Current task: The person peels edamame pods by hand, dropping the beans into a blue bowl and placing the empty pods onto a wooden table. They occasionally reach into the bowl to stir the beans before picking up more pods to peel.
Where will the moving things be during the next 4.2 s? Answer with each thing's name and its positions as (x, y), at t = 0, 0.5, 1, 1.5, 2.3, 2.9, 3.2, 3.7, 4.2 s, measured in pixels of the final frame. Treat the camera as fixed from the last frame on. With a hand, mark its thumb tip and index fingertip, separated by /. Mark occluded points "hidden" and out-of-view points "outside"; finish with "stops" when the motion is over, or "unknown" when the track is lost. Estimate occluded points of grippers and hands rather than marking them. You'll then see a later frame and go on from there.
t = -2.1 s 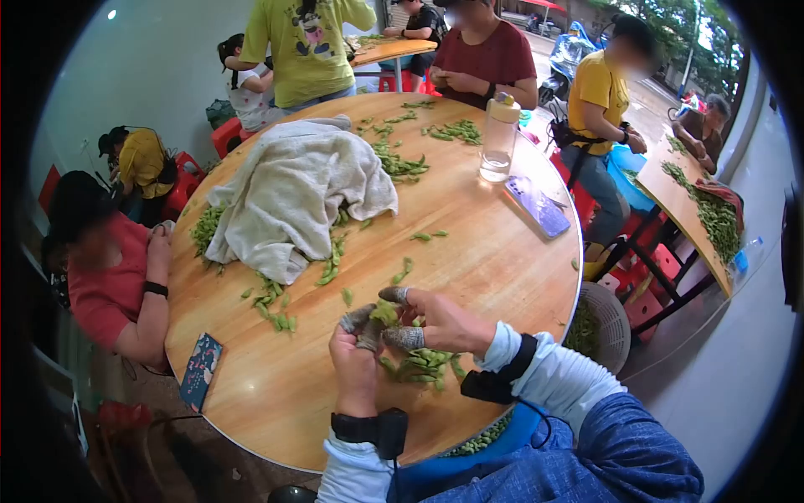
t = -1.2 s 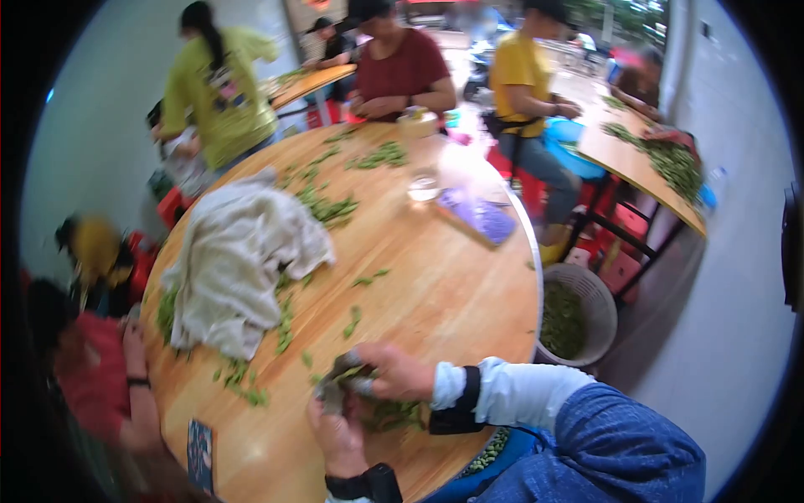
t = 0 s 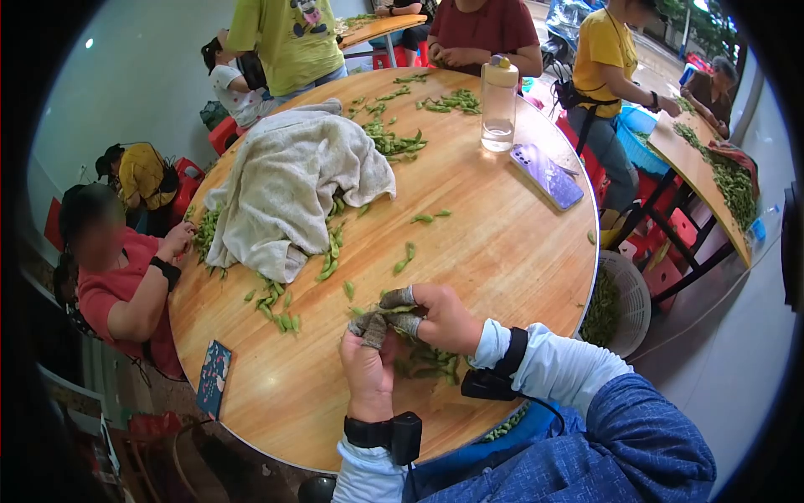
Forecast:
blue plastic bowl: (500, 436) (500, 436) (500, 436) (500, 436) (500, 436) (494, 417) (490, 424) (489, 430) (492, 423)
green edamame pod: (389, 312) (388, 331) (387, 321) (382, 314) hidden hidden hidden hidden hidden
left hand: (378, 320)/(376, 315) (370, 322)/(370, 314) (370, 321)/(365, 313) (365, 328)/(369, 306) outside/(477, 494) (474, 460)/(470, 453) (482, 468)/(479, 460) (475, 478)/(474, 467) (467, 466)/(467, 456)
right hand: (395, 319)/(385, 301) (398, 336)/(384, 322) (389, 327)/(378, 315) (391, 312)/(380, 299) (619, 315)/(616, 301) (527, 397)/(523, 394) (485, 386)/(475, 378) (497, 391)/(490, 386) (497, 393)/(489, 389)

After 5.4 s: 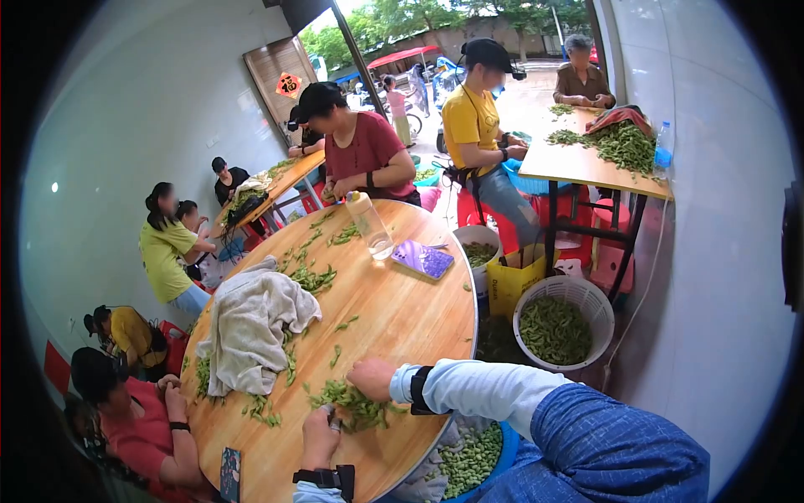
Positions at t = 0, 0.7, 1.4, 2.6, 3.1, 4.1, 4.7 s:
left hand: (335, 418)/(334, 411) (324, 425)/(321, 419) (377, 444)/(376, 438) (377, 440)/(387, 441) (391, 451)/(396, 448) stops
right hand: (366, 387)/(363, 383) (373, 430)/(367, 426) (392, 443)/(400, 437) (390, 440)/(382, 435) (395, 438)/(390, 440) (401, 438)/(403, 442) (397, 449)/(399, 450)

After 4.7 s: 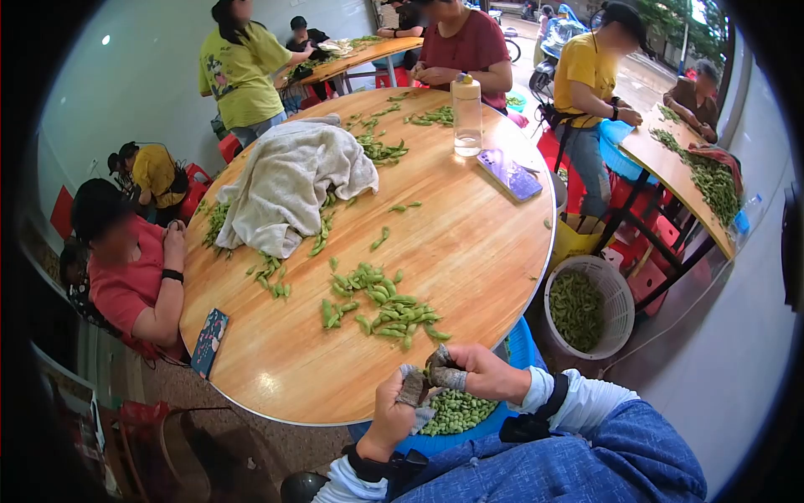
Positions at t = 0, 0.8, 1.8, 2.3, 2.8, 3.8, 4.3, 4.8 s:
green edamame pod: hidden hidden hidden (395, 323) (417, 354) (426, 356) stops
left hand: (424, 383)/(425, 382) (451, 413)/(462, 395) (377, 305)/(383, 298) (395, 329)/(387, 314) (404, 352)/(407, 347) (417, 364)/(420, 367) (416, 372)/(419, 375) (419, 377)/(420, 377)
right hand: (433, 380)/(432, 381) (494, 393)/(488, 385) (505, 346)/(498, 330) (423, 352)/(427, 343) (448, 362)/(446, 350) (438, 359)/(430, 361) (444, 364)/(434, 366) (436, 364)/(433, 370)

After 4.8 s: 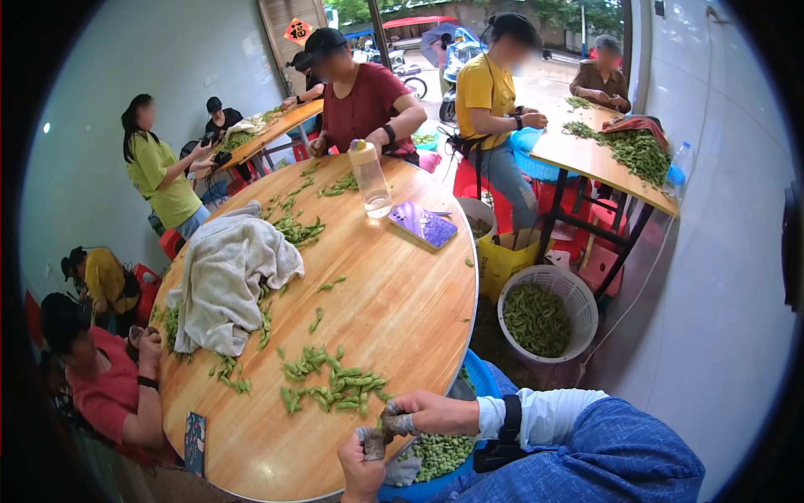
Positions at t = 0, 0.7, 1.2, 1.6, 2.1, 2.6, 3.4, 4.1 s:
green edamame pod: (381, 423) (376, 425) (366, 425) (374, 426) (372, 424) (376, 429) (494, 333) hidden
left hand: (379, 438)/(380, 438) (391, 442)/(381, 436) (371, 435)/(358, 425) (384, 437)/(367, 420) (368, 429)/(370, 423) (372, 433)/(380, 432) (397, 443)/(395, 432) (344, 391)/(336, 377)
right hand: (387, 425)/(387, 431) (383, 428)/(380, 431) (375, 430)/(364, 428) (381, 430)/(375, 432) (384, 431)/(379, 423) (389, 433)/(386, 429) (507, 333)/(496, 322) (399, 401)/(386, 387)

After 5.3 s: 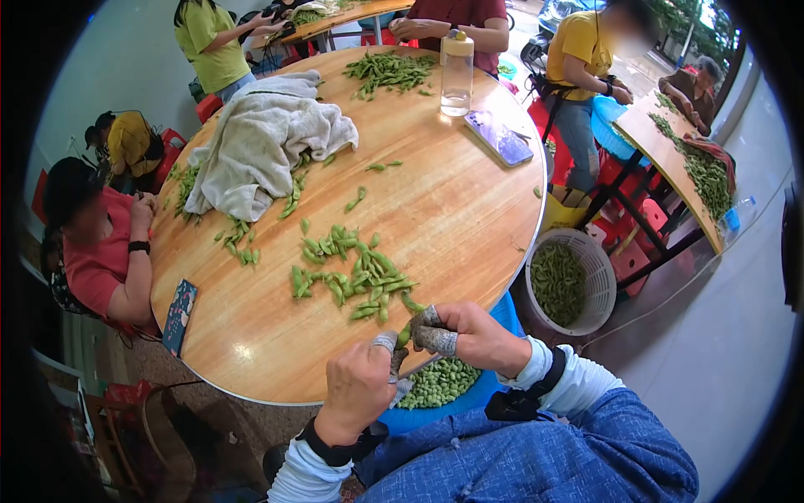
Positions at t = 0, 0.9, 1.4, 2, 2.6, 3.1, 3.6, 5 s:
green edamame pod: (404, 334) (404, 340) (400, 341) (396, 343) (407, 341) (395, 342) (394, 345) (398, 353)
left hand: (394, 356)/(389, 340) (402, 357)/(407, 352) (403, 347)/(397, 349) (397, 349)/(403, 351) (405, 354)/(403, 343) (392, 342)/(393, 339) stops
right hand: (418, 340)/(413, 341) (417, 339)/(407, 343) (416, 345)/(406, 343) (414, 347)/(416, 339) (419, 326)/(417, 334) (412, 345)/(410, 336) (408, 346)/(408, 337) (412, 356)/(407, 352)

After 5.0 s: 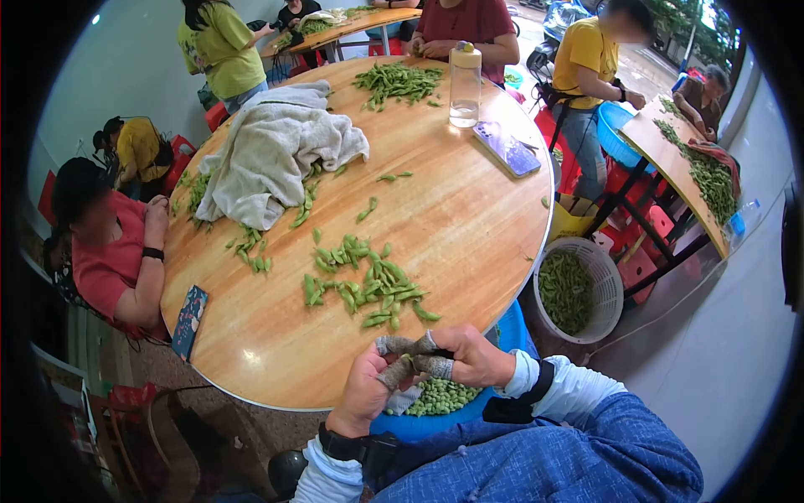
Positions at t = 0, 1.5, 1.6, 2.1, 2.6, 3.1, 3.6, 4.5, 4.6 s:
green edamame pod: hidden (413, 334) (414, 336) (412, 338) (407, 315) (401, 332) (402, 337) (436, 336) (514, 293)
left hand: (409, 362)/(408, 346) (410, 343)/(399, 317) (411, 343)/(398, 316) (406, 347)/(394, 322) (378, 319)/(357, 298) (405, 342)/(406, 340) (406, 333)/(410, 329) (390, 360)/(405, 343) (391, 362)/(401, 347)
right hand: (423, 363)/(418, 358) (427, 338)/(413, 335) (427, 340)/(415, 338) (421, 339)/(409, 339) (418, 313)/(411, 311) (418, 337)/(402, 334) (420, 337)/(407, 335) (455, 339)/(451, 331) (530, 291)/(524, 281)

